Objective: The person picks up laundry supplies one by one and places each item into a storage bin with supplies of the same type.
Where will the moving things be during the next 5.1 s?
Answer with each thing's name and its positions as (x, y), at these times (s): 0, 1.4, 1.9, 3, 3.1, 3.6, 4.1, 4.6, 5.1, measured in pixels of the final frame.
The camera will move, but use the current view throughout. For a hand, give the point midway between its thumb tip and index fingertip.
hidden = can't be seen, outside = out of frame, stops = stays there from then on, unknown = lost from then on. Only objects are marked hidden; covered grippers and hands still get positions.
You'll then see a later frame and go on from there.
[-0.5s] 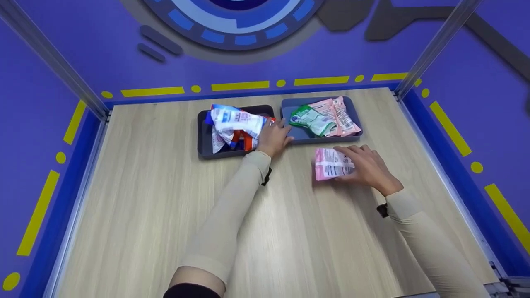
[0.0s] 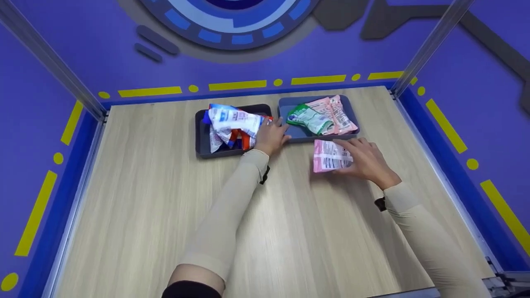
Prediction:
pink laundry detergent pouch: (331, 156) (329, 130) (328, 126) (328, 115) (328, 114) (325, 108) (324, 103) (321, 103) (319, 103)
right hand: (336, 160) (334, 135) (333, 131) (336, 120) (335, 119) (332, 114) (330, 109) (327, 108) (325, 107)

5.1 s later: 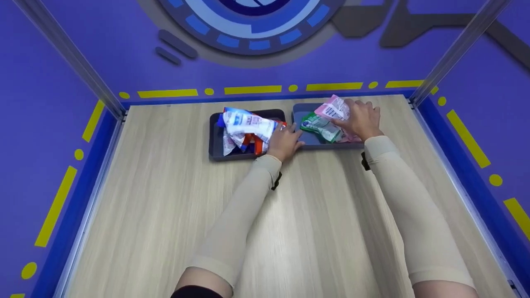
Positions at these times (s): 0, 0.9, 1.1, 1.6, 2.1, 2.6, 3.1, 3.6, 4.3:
pink laundry detergent pouch: (334, 110) (331, 117) (331, 119) (328, 122) stops
right hand: (341, 115) (337, 120) (337, 121) (339, 116) (344, 123) (346, 135) (350, 153) (353, 159) (351, 163)

